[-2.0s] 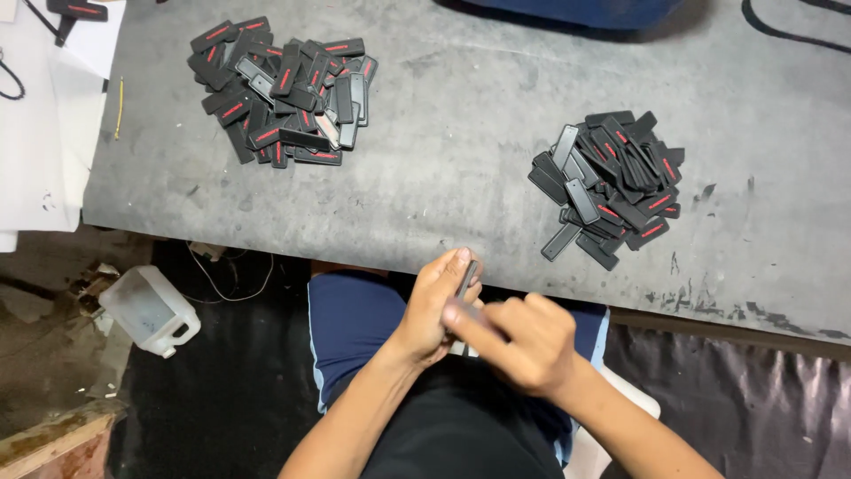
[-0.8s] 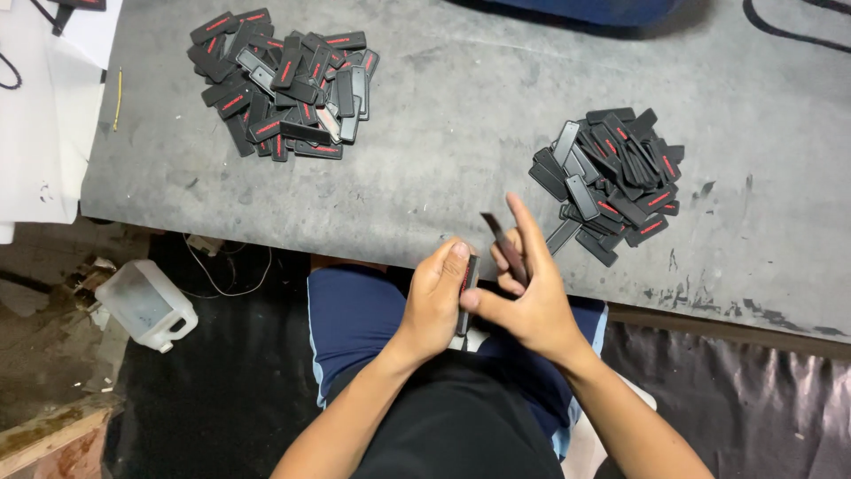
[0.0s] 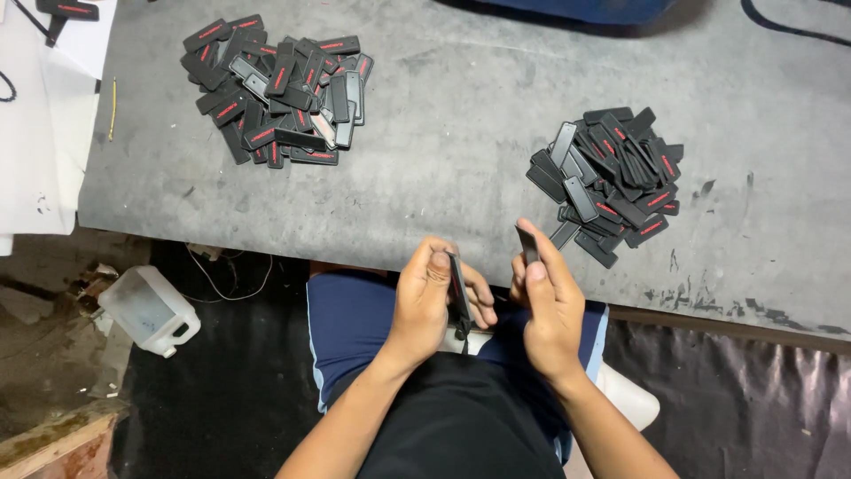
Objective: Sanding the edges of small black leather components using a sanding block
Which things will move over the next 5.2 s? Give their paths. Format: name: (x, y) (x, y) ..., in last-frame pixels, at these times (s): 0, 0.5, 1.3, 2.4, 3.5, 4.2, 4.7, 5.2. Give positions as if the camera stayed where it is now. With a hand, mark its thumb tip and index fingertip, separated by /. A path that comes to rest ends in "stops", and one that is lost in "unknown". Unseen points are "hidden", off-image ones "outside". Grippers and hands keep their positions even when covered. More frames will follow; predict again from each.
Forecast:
brown sandpaper strip: (529, 250) (497, 293) (489, 288) (483, 290) (550, 278) (514, 301) (480, 258) (498, 250)
black leather tag with red logo: (459, 290) (471, 278) (467, 272) (461, 267) (489, 290) (458, 265) (468, 280) (472, 277)
left hand: (441, 249)/(459, 266) (478, 284)/(486, 283) (475, 275)/(478, 278) (466, 264)/(472, 278) (505, 291)/(503, 288) (443, 239)/(466, 269) (459, 241)/(468, 287) (465, 245)/(477, 293)
right hand: (537, 266)/(524, 225) (511, 310)/(501, 280) (505, 303)/(491, 273) (500, 305)/(484, 276) (508, 295)/(543, 235) (474, 299)/(504, 258) (482, 279)/(471, 257) (454, 307)/(495, 212)

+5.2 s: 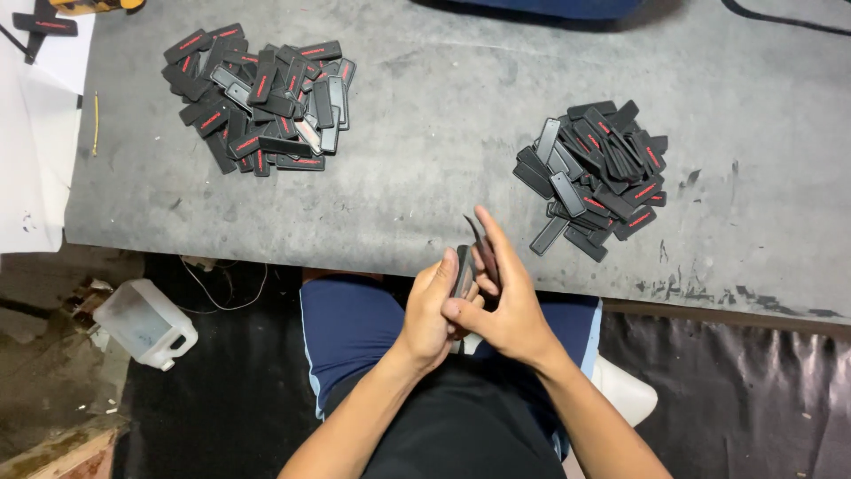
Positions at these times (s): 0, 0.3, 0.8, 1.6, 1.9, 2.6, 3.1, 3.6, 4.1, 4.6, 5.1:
brown sandpaper strip: (484, 249) (494, 234) (480, 245) (510, 239) (491, 255) (492, 255) (491, 257) (497, 255) (497, 254) (489, 251) (483, 248)
black leather tag with red logo: (460, 277) (453, 281) (434, 271) (456, 254) (455, 268) (452, 276) (454, 273) (455, 267) (456, 260) (431, 248) (419, 238)
left hand: (452, 246)/(466, 293) (447, 249)/(455, 296) (441, 241)/(446, 294) (491, 279)/(484, 245) (451, 251)/(452, 243) (426, 244)/(449, 249) (427, 242)/(448, 249) (437, 247)/(451, 242) (470, 263)/(457, 238) (450, 256)/(449, 239) (446, 250)/(445, 239)
right hand: (443, 308)/(480, 211) (450, 280)/(498, 195) (430, 316)/(489, 208) (491, 258)/(488, 219) (483, 277)/(463, 246) (489, 276)/(465, 246) (484, 277)/(468, 253) (489, 273)/(482, 259) (488, 270)/(473, 246) (478, 266)/(467, 244) (473, 265)/(464, 245)

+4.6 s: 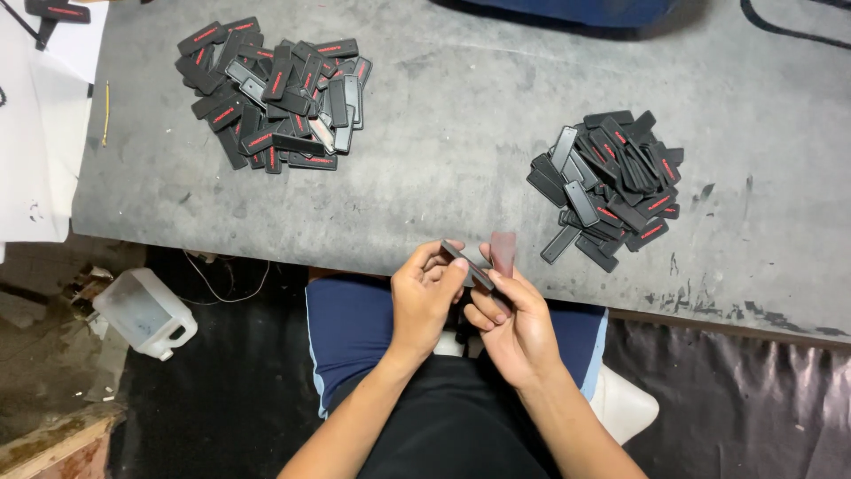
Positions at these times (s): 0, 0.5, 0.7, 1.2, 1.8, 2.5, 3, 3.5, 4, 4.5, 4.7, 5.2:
brown sandpaper strip: (503, 258) (497, 255) (496, 255) (502, 251) (495, 242) (541, 210) (509, 289) (483, 309) (486, 297) (475, 333) (476, 323) (478, 323)
black leather tag with red logo: (468, 266) (461, 261) (461, 261) (463, 253) (322, 124) stops
black leather tag with red logo: (581, 202) (581, 202) (581, 202) (581, 202) (581, 202) (519, 194) (477, 270) (476, 287) (474, 307) (477, 300) stops
left hand: (463, 261)/(463, 244) (460, 256)/(458, 244) (448, 250)/(454, 243) (490, 272)/(480, 241) (302, 124)/(277, 110) (442, 255)/(453, 253) (465, 223)/(484, 249) (475, 236)/(488, 271) (485, 251)/(490, 290) stops
right hand: (491, 273)/(481, 250) (487, 272)/(478, 251) (485, 272)/(478, 252) (484, 261)/(481, 240) (476, 252)/(480, 229) (524, 215)/(542, 194) (480, 294)/(485, 273) (492, 327)/(483, 299) (493, 318)/(482, 295) (477, 355)/(462, 333) (476, 349)/(461, 323) (482, 346)/(464, 321)

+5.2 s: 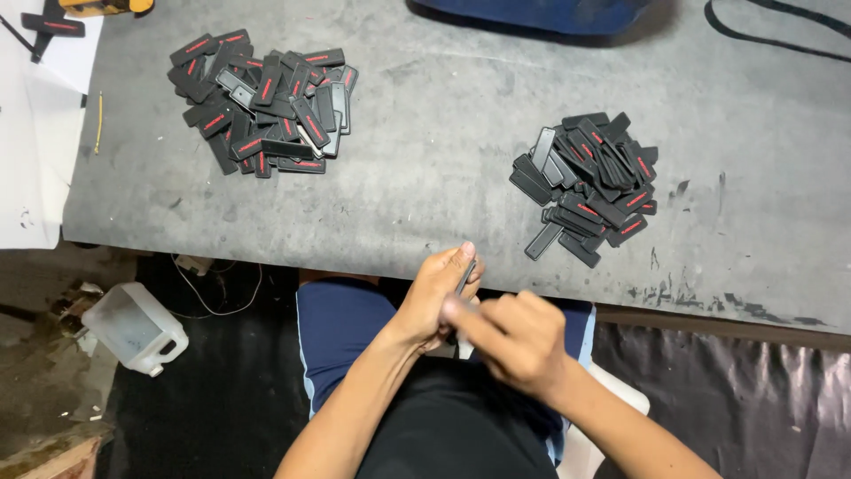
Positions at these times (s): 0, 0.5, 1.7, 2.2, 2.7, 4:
brown sandpaper strip: (461, 310) (462, 307) (466, 298) (460, 303) (460, 300) (497, 249)
right hand: (465, 332)/(448, 309) (468, 328)/(452, 306) (474, 317)/(462, 298) (469, 317)/(458, 302) (474, 299)/(454, 297) (451, 298)/(507, 211)

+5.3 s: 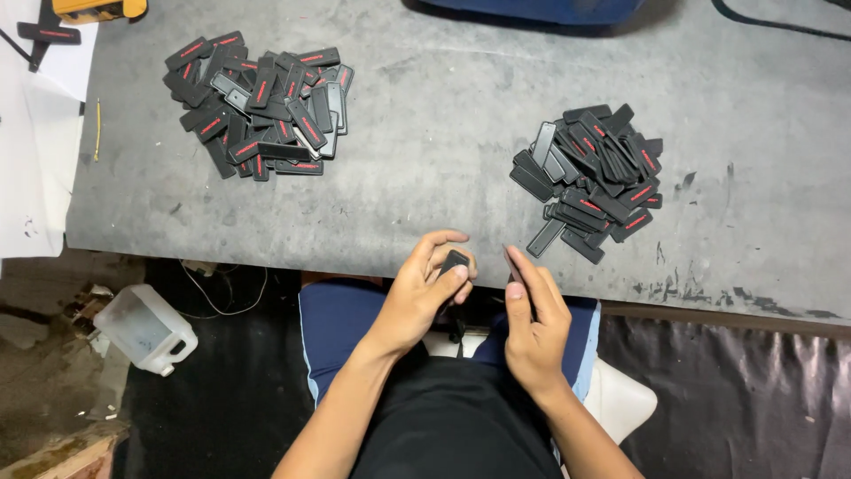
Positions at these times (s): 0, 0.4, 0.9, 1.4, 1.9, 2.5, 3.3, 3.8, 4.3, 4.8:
brown sandpaper strip: (515, 270) (483, 286) (480, 292) (481, 293) (486, 290) (475, 306) (500, 265) (521, 250) (485, 308) (457, 276)
black leather tag with red logo: (453, 265) (469, 282) (466, 277) (465, 276) (469, 277) (431, 262) (469, 292) (484, 308) (458, 276) (446, 309)
left hand: (465, 269)/(465, 240) (478, 277)/(486, 288) (470, 273)/(475, 290) (470, 271)/(474, 289) (478, 277)/(482, 286) (432, 258)/(446, 271) (473, 287)/(480, 310) (498, 302)/(504, 313) (445, 249)/(462, 255) (452, 250)/(463, 280)
right hand: (517, 281)/(509, 248) (491, 301)/(482, 275) (494, 310)/(479, 281) (493, 312)/(480, 284) (503, 306)/(490, 283) (494, 319)/(478, 298) (512, 287)/(493, 258) (511, 264)/(508, 213) (461, 312)/(485, 276) (467, 301)/(458, 278)

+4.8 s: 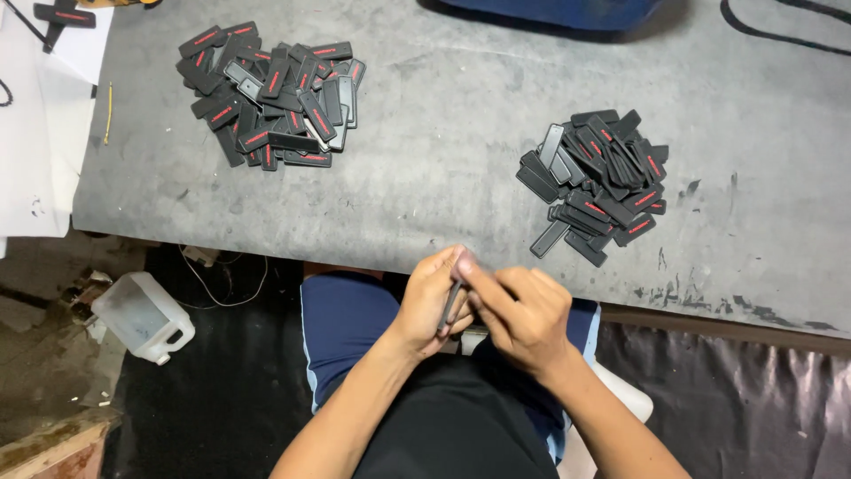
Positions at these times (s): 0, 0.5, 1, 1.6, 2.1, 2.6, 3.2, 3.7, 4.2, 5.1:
brown sandpaper strip: (464, 270) (468, 269) (459, 307) (469, 270) (467, 279) (470, 272) (463, 300) (506, 226) (490, 252) (523, 258)
black leather tag with red logo: (449, 303) (450, 303) (456, 294) (451, 305) (447, 303) (451, 308) (453, 307) (456, 305) (457, 292) (453, 274)
right hand: (472, 295)/(465, 271) (476, 306)/(462, 280) (475, 333)/(458, 305) (484, 283)/(473, 260) (480, 311)/(468, 271) (484, 311)/(473, 271) (478, 325)/(457, 300) (511, 244)/(505, 218) (428, 333)/(503, 207) (526, 271)/(513, 234)

